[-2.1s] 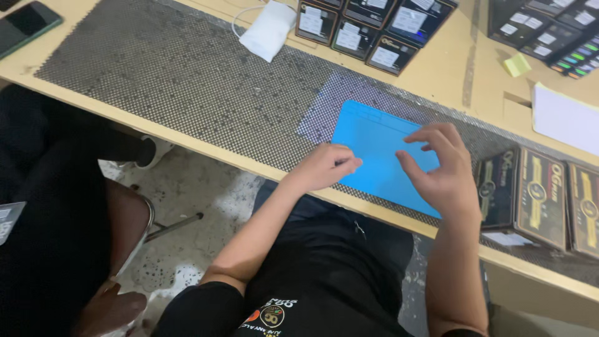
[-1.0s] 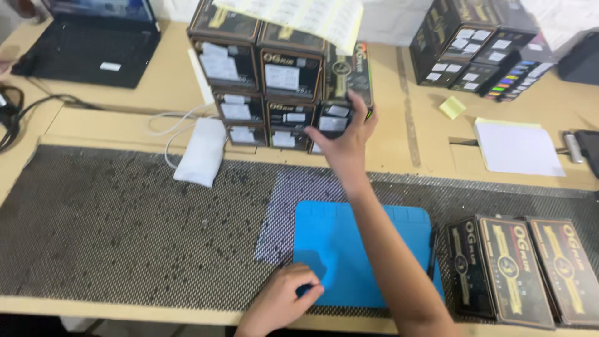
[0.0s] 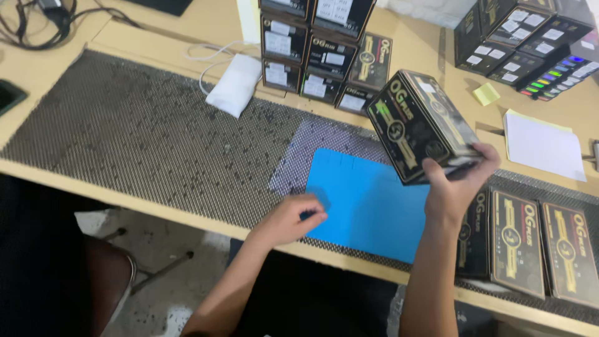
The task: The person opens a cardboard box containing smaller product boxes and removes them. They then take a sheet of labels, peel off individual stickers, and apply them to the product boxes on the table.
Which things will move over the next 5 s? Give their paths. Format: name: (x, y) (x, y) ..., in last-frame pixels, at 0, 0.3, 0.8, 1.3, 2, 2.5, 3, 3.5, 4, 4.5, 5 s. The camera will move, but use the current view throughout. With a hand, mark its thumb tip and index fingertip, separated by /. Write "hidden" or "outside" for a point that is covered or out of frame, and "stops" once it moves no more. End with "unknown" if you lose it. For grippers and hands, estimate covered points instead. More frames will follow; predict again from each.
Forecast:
black OG Plus cardboard box: (423, 126) (380, 172) (344, 190) (354, 196) stops
left hand: (324, 217)/(321, 220) (316, 202)/(296, 164) (323, 216)/(305, 170) (324, 225)/(310, 182) (317, 211)/(319, 195) (320, 218)/(308, 206) (333, 235)/(343, 224) (335, 247)/(345, 229) (331, 247)/(346, 230) (330, 246)/(344, 229) (323, 245)/(337, 230)
right hand: (426, 159)/(481, 148) (391, 220)/(439, 190) (366, 240)/(383, 193) (380, 243)/(389, 191) (371, 225)/(388, 193) (377, 222)/(388, 190) (358, 220)/(365, 205) (347, 225)/(354, 183) (347, 224)/(345, 182) (351, 222)/(344, 179) (350, 223)/(347, 184)

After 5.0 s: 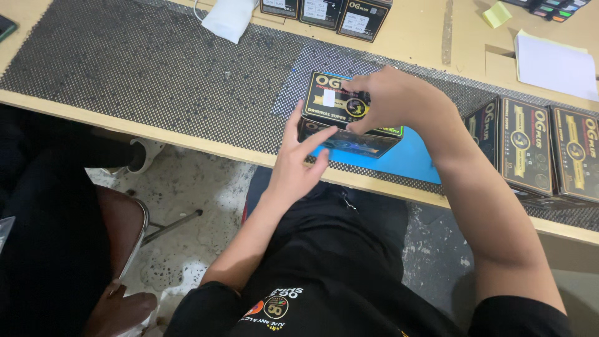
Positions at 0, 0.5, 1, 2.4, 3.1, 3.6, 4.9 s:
left hand: (323, 151)/(337, 131) (334, 160)/(340, 129) (326, 154)/(339, 128) (317, 72)/(337, 52) (292, 105)/(301, 95) (287, 124)/(304, 113) (338, 165)/(342, 131)
right hand: (351, 130)/(347, 92) (345, 129)/(336, 88) (344, 133)/(337, 95) (387, 135)/(385, 123) (387, 152)/(410, 129) (389, 119)/(389, 109) (342, 101)/(357, 99)

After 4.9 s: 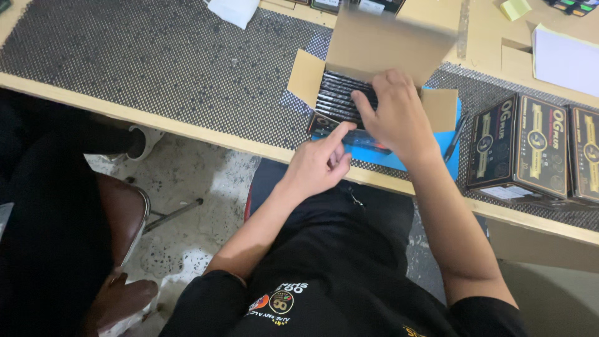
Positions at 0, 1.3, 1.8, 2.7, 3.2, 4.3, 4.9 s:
black OG Plus cardboard box: (363, 105) (362, 100) (363, 99) (378, 84) (378, 77) (290, 54) (300, 66)
stack of slim black OG Plus packs: (356, 101) (356, 96) (352, 97) hidden hidden (392, 75) (356, 85)
left hand: (350, 159)/(355, 123) (349, 163)/(357, 129) (346, 162)/(357, 128) (348, 137)/(310, 82) (353, 101)/(335, 47) (236, 58)/(257, 64) (253, 71)/(262, 50)
right hand: (355, 92)/(370, 90) (351, 141)/(358, 72) (344, 133)/(352, 81) (368, 84)/(374, 48) (379, 70)/(369, 59) (418, 55)/(401, 50) (355, 57)/(336, 64)

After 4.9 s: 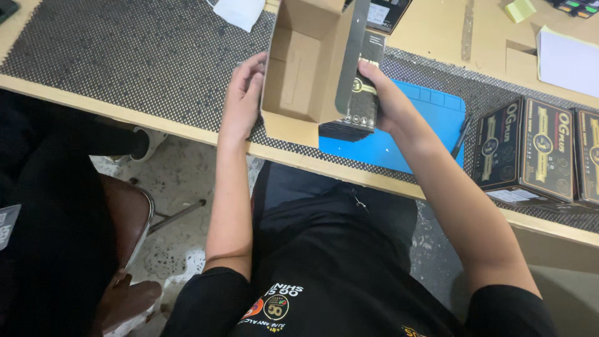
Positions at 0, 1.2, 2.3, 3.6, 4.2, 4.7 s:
black OG Plus cardboard box: (304, 70) (268, 73) (265, 69) (261, 70) (261, 66) (260, 64)
stack of slim black OG Plus packs: (360, 89) (322, 90) (315, 87) stops
left hand: (258, 75)/(266, 55) (215, 75)/(245, 62) (205, 77)/(237, 64) (201, 80)/(233, 64) (201, 85)/(228, 62) (293, 157)/(295, 166)
right hand: (359, 62)/(340, 68) (341, 60)/(325, 72) (336, 86)/(345, 64) (353, 98)/(346, 86) (359, 89)/(349, 78) outside

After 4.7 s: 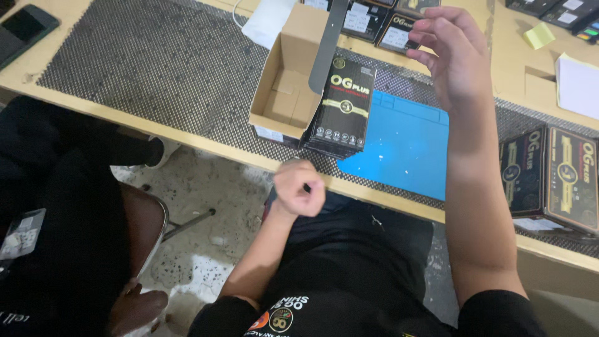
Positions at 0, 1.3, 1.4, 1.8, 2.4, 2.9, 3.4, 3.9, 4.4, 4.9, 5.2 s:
smaller barcode label sheet: hidden hidden hidden hidden outside (422, 32) (434, 36) (439, 36) (438, 85) (447, 110) (438, 137)
larger barcode label sheet: hidden hidden hidden hidden hidden hidden (425, 46) (393, 36) (406, 49) stops
left hand: (317, 176)/(319, 185) (344, 183)/(332, 191) (344, 184)/(332, 191) (343, 187)/(331, 191) (345, 181)/(335, 189) (344, 181)/(337, 184) (345, 181)/(339, 183) (346, 181)/(337, 187) (345, 179)/(338, 187) (404, 196)/(416, 167) (401, 176)/(410, 154)
right hand: (436, 25)/(428, 17) (420, 40)/(420, 45) (441, 8)/(440, 16) outside (484, 12)/(499, 31) (448, 74)/(452, 78) (460, 74)/(460, 76) (472, 72)/(473, 72) (481, 137)/(518, 116) (424, 177)/(446, 159) (406, 179)/(429, 149)

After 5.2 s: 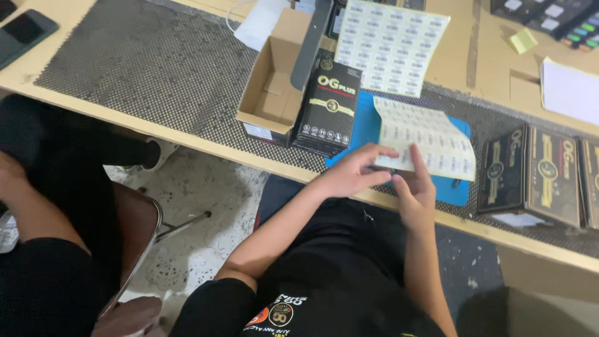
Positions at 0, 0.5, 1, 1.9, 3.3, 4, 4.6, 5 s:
smaller barcode label sheet: (424, 138) (416, 143) (406, 132) (392, 128) (390, 128) stops
left hand: (389, 175)/(397, 154) (379, 167)/(384, 152) (393, 174)/(405, 146) (393, 200)/(412, 173) (393, 196)/(412, 170) (394, 195)/(412, 171) (393, 197)/(412, 172) (394, 196)/(409, 175)
right hand: (395, 178)/(416, 149) (438, 181)/(448, 170) (415, 178)/(440, 148) (414, 177)/(417, 159) (413, 175)/(414, 158) (418, 175)/(415, 158) (422, 172)/(434, 158) (416, 174)/(423, 169)

